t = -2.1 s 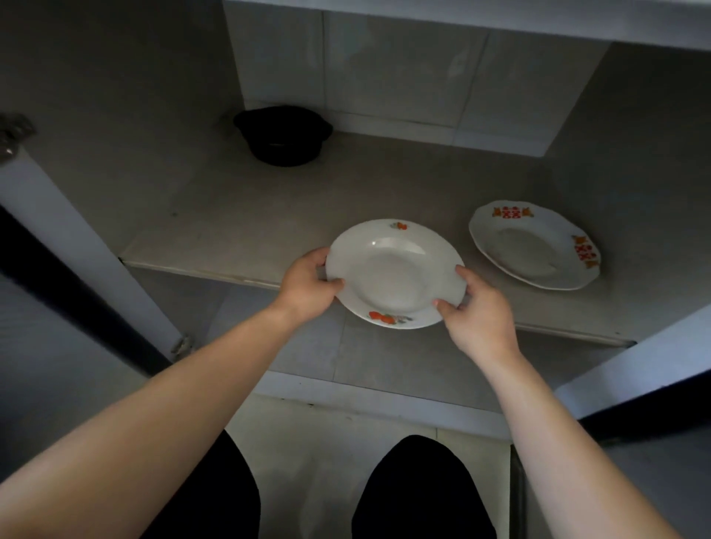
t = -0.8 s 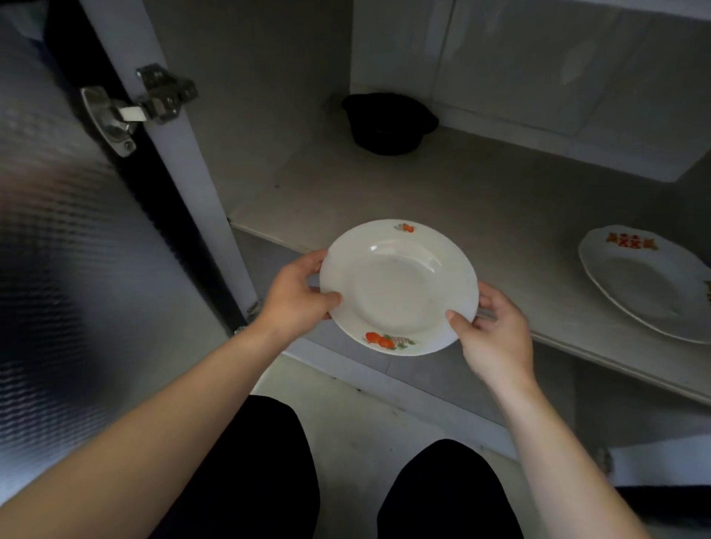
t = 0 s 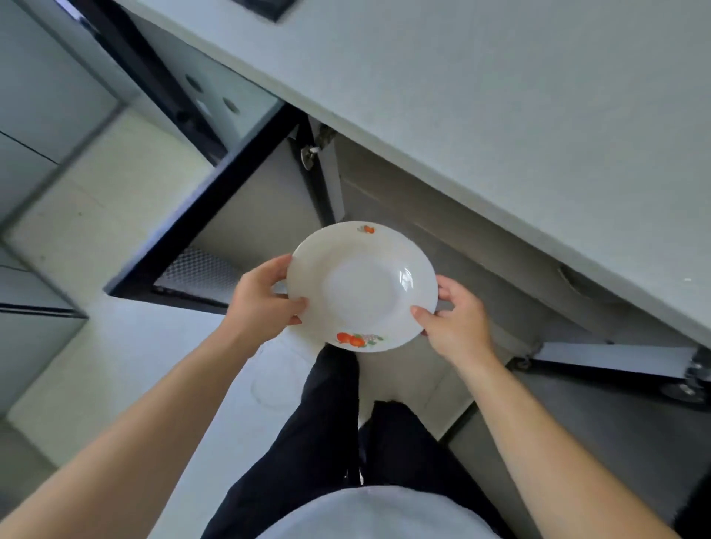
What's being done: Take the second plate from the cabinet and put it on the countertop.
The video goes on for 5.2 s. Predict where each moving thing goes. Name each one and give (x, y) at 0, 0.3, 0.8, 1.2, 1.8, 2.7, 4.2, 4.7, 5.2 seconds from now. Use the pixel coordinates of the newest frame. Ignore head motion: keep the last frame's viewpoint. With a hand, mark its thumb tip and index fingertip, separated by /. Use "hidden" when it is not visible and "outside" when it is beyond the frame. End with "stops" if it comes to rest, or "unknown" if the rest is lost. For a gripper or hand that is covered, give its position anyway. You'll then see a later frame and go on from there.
round white plate with orange flowers: (362, 287) (361, 273) outside outside outside outside outside outside outside
left hand: (304, 303)/(304, 257) (261, 305)/(240, 221) outside unknown
right hand: (412, 307)/(422, 274) (458, 295)/(480, 230) (205, 282)/(209, 179) outside outside outside outside outside outside

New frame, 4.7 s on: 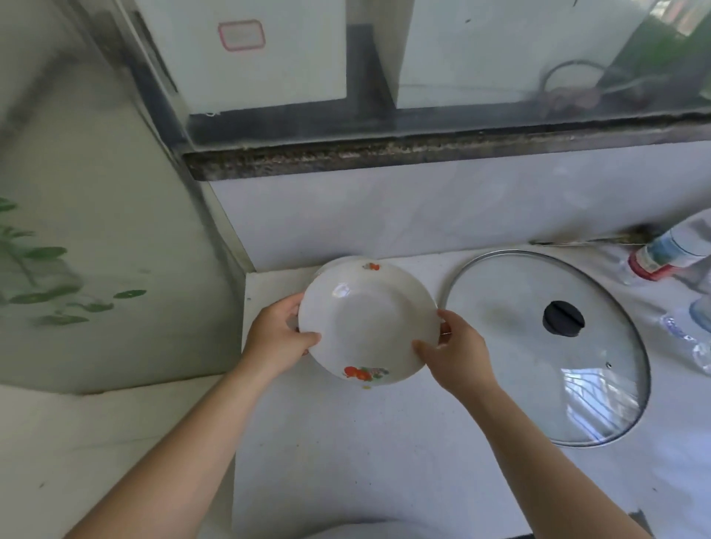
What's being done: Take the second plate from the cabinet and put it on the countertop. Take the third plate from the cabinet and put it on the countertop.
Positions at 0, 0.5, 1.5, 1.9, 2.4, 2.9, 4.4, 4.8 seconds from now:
round white plate with orange flowers: (369, 322) (365, 309) (358, 309) (358, 305) (359, 301) (361, 307) hidden hidden
left hand: (318, 336)/(321, 294) (320, 325)/(315, 292) (316, 327)/(307, 295) (317, 324)/(306, 291) (322, 317)/(307, 290) (331, 330)/(316, 306) outside unknown
right hand: (420, 343)/(426, 317) (409, 325)/(415, 301) (398, 327)/(410, 299) (401, 323)/(408, 292) (402, 315)/(410, 288) (395, 332)/(407, 306) outside outside

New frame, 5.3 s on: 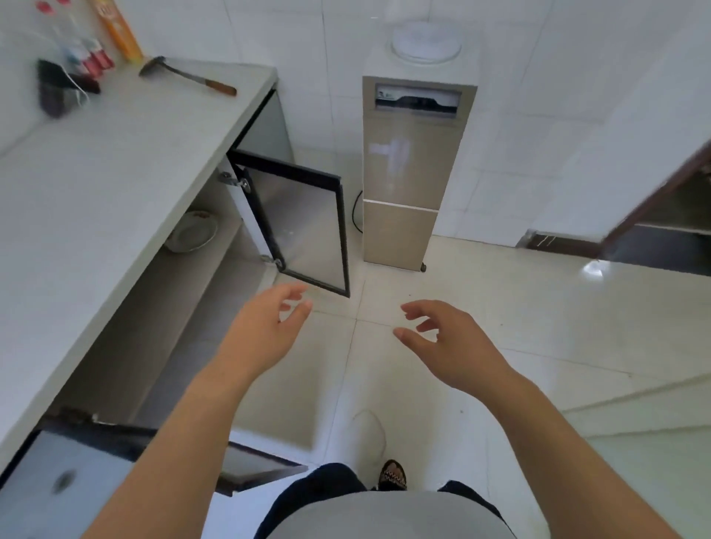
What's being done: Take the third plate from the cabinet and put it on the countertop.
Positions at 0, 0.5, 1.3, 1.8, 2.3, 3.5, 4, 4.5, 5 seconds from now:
scalloped white plate with red characters: (191, 231) (191, 231) (191, 231) (191, 231) (191, 231) (191, 231) (196, 230) (205, 237) (212, 240)
left hand: (309, 298)/(307, 285) (225, 216)/(223, 213) (143, 193)/(138, 196) (189, 196)/(183, 202) (206, 249)/(200, 253) (207, 279)/(194, 276) stops
right hand: (394, 325)/(398, 303) (280, 204)/(282, 194) (193, 161)/(188, 160) (211, 174)/(205, 176) (224, 229)/(221, 229) (219, 242)/(215, 239) (208, 244)/(206, 244) (221, 248)/(218, 248) (225, 252)/(222, 252)

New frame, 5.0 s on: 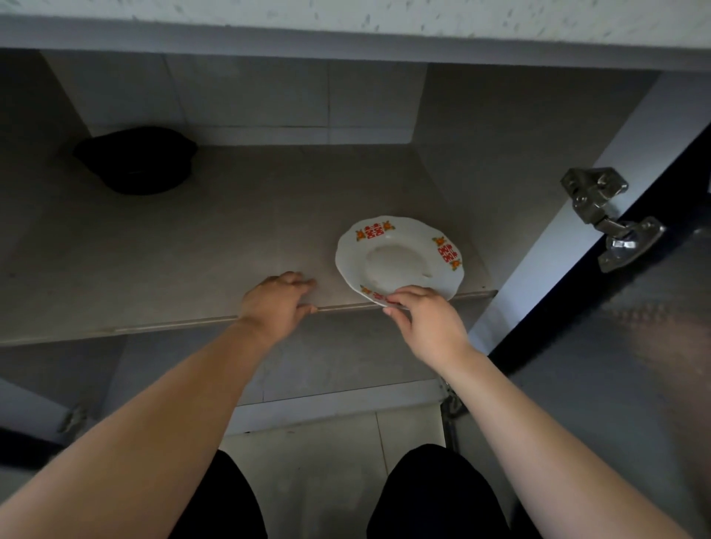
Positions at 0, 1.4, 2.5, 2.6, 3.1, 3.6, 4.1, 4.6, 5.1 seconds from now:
scalloped white plate with red characters: (399, 261) (356, 286) (305, 318) (298, 327) (241, 374) outside hidden hidden hidden
left hand: (315, 304)/(315, 275) (302, 302)/(306, 275) (248, 345)/(239, 300) (239, 355)/(229, 311) (181, 413)/(164, 364) outside unknown
right hand: (386, 304)/(386, 297) (400, 300)/(406, 285) (365, 329)/(377, 291) (361, 339)/(373, 298) (315, 379)/(322, 333) (147, 468)/(155, 377) unknown

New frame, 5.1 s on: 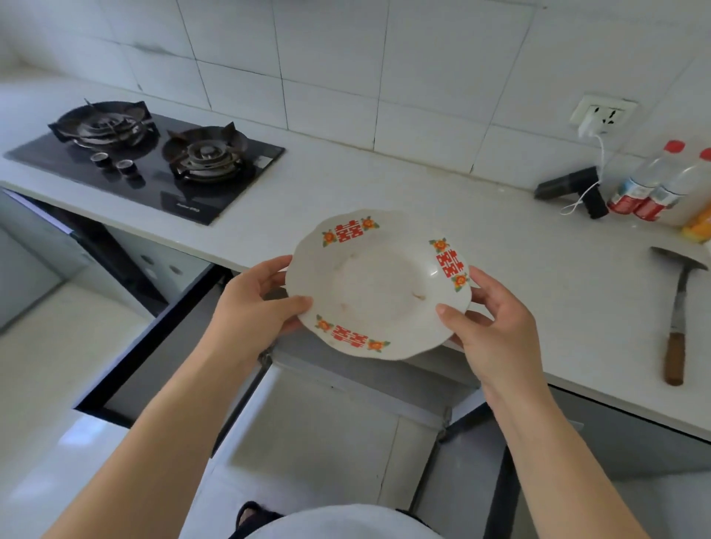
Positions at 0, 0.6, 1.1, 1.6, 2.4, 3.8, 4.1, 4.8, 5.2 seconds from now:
scalloped white plate with red characters: (379, 284) (16, 342) outside outside outside outside outside outside outside
left hand: (310, 297)/(298, 257) outside unknown
right hand: (441, 305)/(466, 260) (102, 334)/(90, 287) outside outside outside outside outside outside outside

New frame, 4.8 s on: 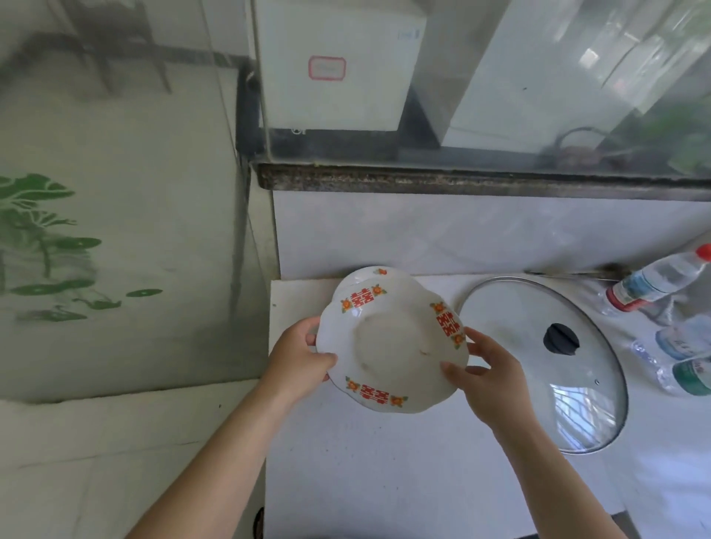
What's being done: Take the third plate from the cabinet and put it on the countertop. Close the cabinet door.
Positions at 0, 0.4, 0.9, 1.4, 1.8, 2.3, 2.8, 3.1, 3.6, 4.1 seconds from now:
scalloped white plate with red characters: (392, 343) (397, 325) (393, 322) (390, 327) (388, 322) (385, 317) stops
left hand: (334, 355)/(337, 319) (357, 342)/(354, 307) (362, 338)/(352, 310) (356, 340)/(343, 311) (357, 338)/(340, 312) (356, 336)/(344, 310) (362, 335)/(341, 309) (374, 339)/(352, 311) (296, 400)/(261, 370) outside
right hand: (446, 365)/(461, 327) (443, 336)/(448, 304) (437, 331)/(443, 302) (431, 334)/(439, 309) (428, 332)/(438, 304) (428, 325)/(434, 297) (428, 322)/(437, 295) (427, 327)/(433, 302) (349, 378)/(346, 339) outside

